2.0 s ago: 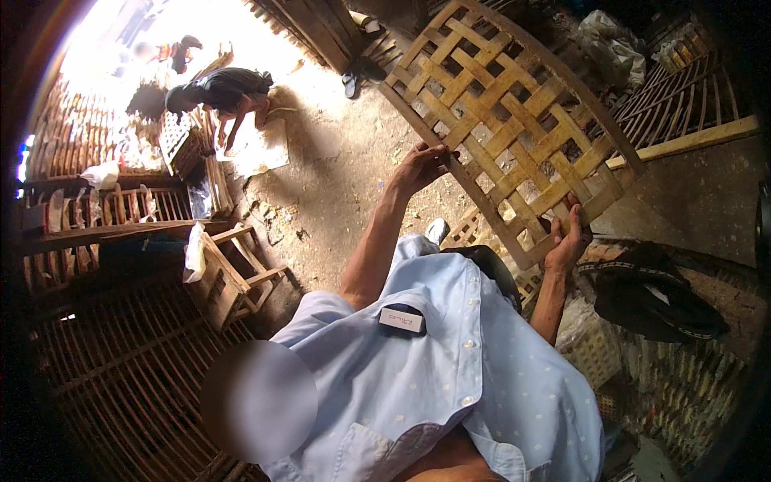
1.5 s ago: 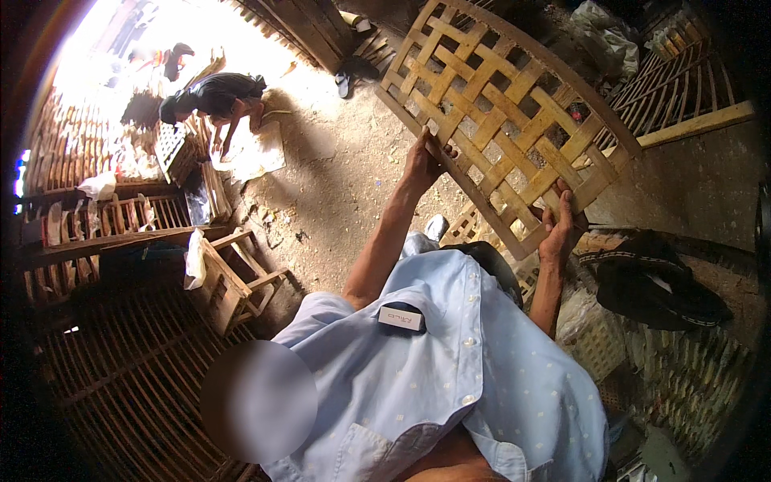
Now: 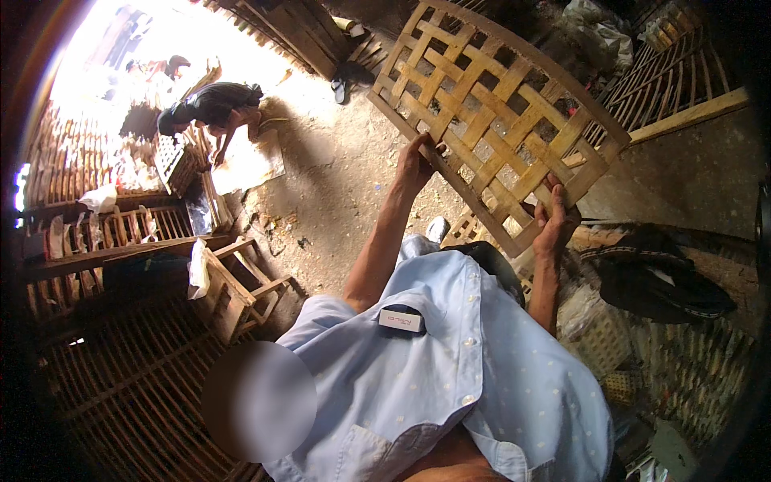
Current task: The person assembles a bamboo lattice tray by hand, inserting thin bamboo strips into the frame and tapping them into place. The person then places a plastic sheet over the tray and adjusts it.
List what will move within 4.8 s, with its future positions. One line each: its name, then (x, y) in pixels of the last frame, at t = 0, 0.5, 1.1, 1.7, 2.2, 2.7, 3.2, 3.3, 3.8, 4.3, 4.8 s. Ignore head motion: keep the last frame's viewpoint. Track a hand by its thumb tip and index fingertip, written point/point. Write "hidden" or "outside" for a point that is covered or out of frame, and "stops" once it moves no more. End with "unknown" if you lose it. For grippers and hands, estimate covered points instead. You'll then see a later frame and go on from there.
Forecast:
left hand: (419, 130)/(430, 136) (449, 160)/(451, 160) (433, 150)/(446, 154) (449, 157)/(457, 163) (443, 153)/(454, 154) (463, 166)/(466, 165) (459, 156)/(462, 161) (463, 163)/(468, 170) (468, 168)/(472, 176) (446, 148)/(455, 156) (448, 143)/(455, 155)

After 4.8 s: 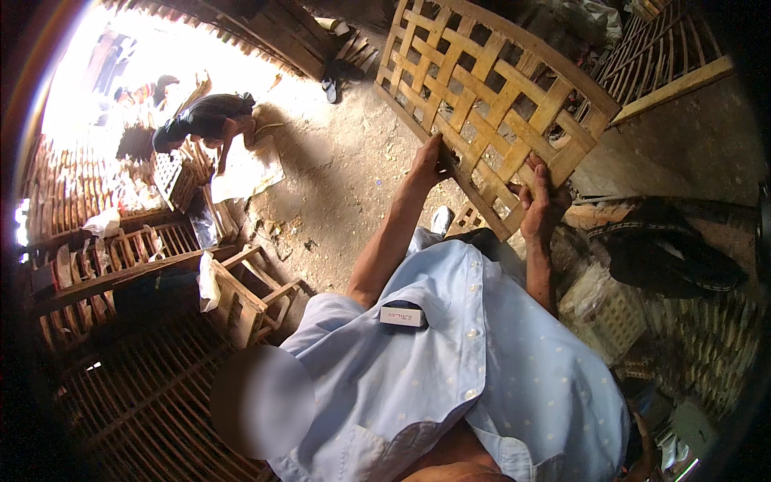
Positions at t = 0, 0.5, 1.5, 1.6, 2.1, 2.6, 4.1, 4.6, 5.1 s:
woven bamboo lattice tray: (489, 101) (492, 98) (497, 95) (496, 94) (495, 93) (509, 92) (495, 87) (490, 91) (510, 121)
left hand: (440, 132)/(448, 144) (444, 144)/(451, 143) (460, 158)/(472, 164) (473, 168)/(478, 170) (466, 171)/(482, 172) (477, 163)/(481, 169) (408, 97)/(412, 95) (366, 92)/(384, 99) (420, 105)/(401, 74)
right hand: (544, 167)/(531, 156) (553, 159)/(545, 150) (553, 161)/(544, 151) (553, 157)/(545, 148) (562, 159)/(551, 149) (556, 158)/(545, 150) (585, 178)/(573, 166) (588, 177)/(579, 168) (565, 135)/(565, 134)

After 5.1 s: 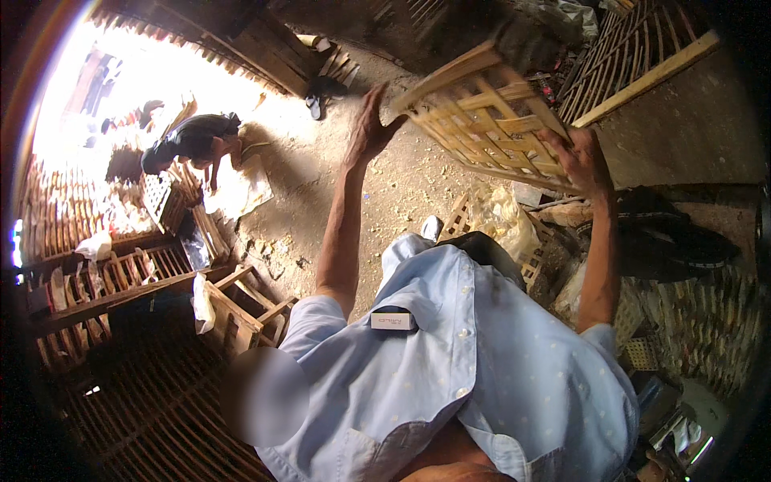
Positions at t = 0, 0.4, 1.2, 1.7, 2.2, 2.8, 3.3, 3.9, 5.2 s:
woven bamboo lattice tray: (492, 125) (503, 135) (430, 105) (436, 96) (450, 100) (503, 96) (506, 97) (500, 105) (498, 115)
left hand: (403, 116)/(383, 87) (431, 108)/(441, 116) (334, 120)/(346, 120) (339, 111)/(356, 116) (352, 113)/(367, 115) (453, 142)/(456, 140) (436, 123)/(443, 128) (412, 118)/(417, 116) (409, 128)/(409, 120)
right hand: (545, 135)/(546, 134) (543, 67)/(548, 37) (550, 108)/(564, 95) (534, 102)/(547, 88) (548, 138)/(541, 134) (571, 151)/(570, 142) (577, 157)/(577, 151) (592, 164)/(593, 157) (601, 184)/(600, 174)

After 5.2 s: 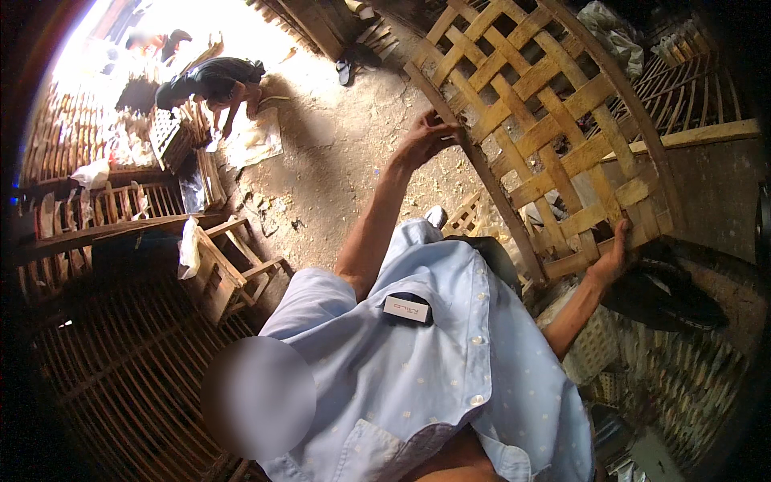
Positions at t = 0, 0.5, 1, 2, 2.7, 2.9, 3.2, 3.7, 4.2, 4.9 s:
left hand: (453, 119)/(454, 111) (456, 127)/(460, 125) (457, 133)/(465, 137) (460, 137)/(474, 136) (478, 142)/(474, 147) (473, 144)/(474, 145) (466, 134)/(471, 140) (482, 159)/(484, 145) (481, 153)/(486, 155) (485, 157)/(491, 159)
right hand: (621, 226)/(621, 216) (614, 215)/(614, 206) (614, 209)/(617, 201) (613, 210)/(612, 199) (605, 198)/(604, 188) stops

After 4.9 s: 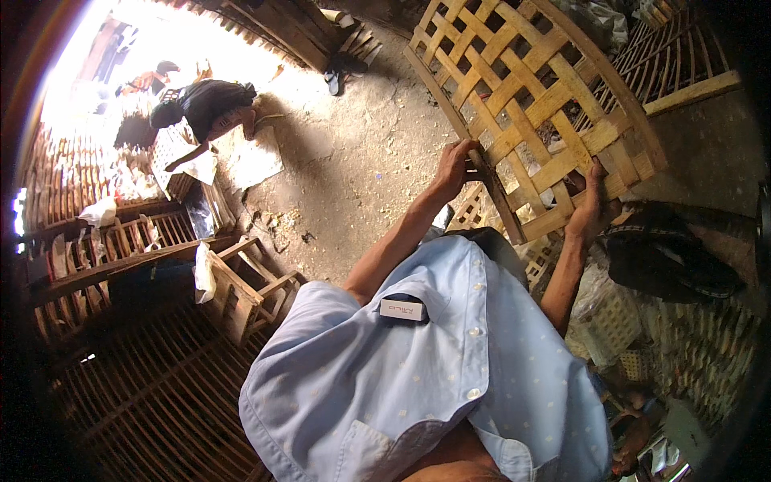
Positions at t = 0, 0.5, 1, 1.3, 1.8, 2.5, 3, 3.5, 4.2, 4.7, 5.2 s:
woven bamboo lattice tray: (532, 101) (521, 101) (512, 104) (515, 104) (512, 101) (511, 113) (522, 107) (536, 109) (531, 110) (541, 94) (580, 101)
left hand: (473, 144)/(480, 145) (454, 124)/(462, 139) (436, 118)/(444, 124) (426, 112)/(431, 120) (405, 106)/(409, 105) (382, 98)/(393, 107) (450, 132)/(452, 133) (479, 152)/(481, 152) (474, 150)/(484, 152) (486, 147)/(482, 157) (499, 167)/(496, 181)
right hand: (597, 166)/(596, 160) (595, 169)/(595, 162) (594, 167)/(602, 169) (598, 172)/(603, 167) (602, 182)/(604, 171) (603, 178)/(604, 166) (597, 167)/(596, 161) (600, 169)/(598, 162) (607, 169)/(602, 165) (549, 167)/(568, 152) (606, 188)/(610, 177)

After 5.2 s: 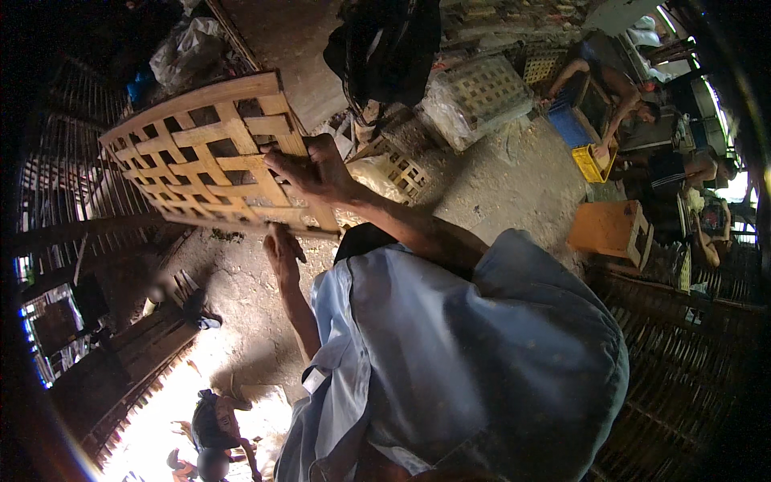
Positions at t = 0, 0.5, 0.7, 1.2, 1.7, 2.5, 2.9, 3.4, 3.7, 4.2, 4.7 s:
woven bamboo lattice tray: (219, 157) (244, 229) (226, 245) (227, 249) (230, 255) (228, 258) (217, 241) (192, 223) (211, 235) (232, 161) (286, 99)
left hand: (274, 226)/(289, 228) (228, 290)/(235, 275) (244, 303)/(238, 280) (252, 302)/(239, 284) (250, 302)/(229, 278) (248, 311)/(227, 290) (203, 345)/(195, 312) (223, 307)/(225, 294) (210, 329)/(212, 318) (226, 286)/(228, 286) (263, 179)/(274, 175)
right hand: (272, 163)/(266, 154) (317, 264)/(279, 252) (313, 241)/(274, 207) (246, 169)/(232, 154) (244, 174)/(231, 177) (242, 178)/(234, 166) (195, 143)/(197, 157) (232, 113)/(225, 127) (245, 77)/(245, 88) (289, 99)/(298, 82) (386, 76)/(395, 63)

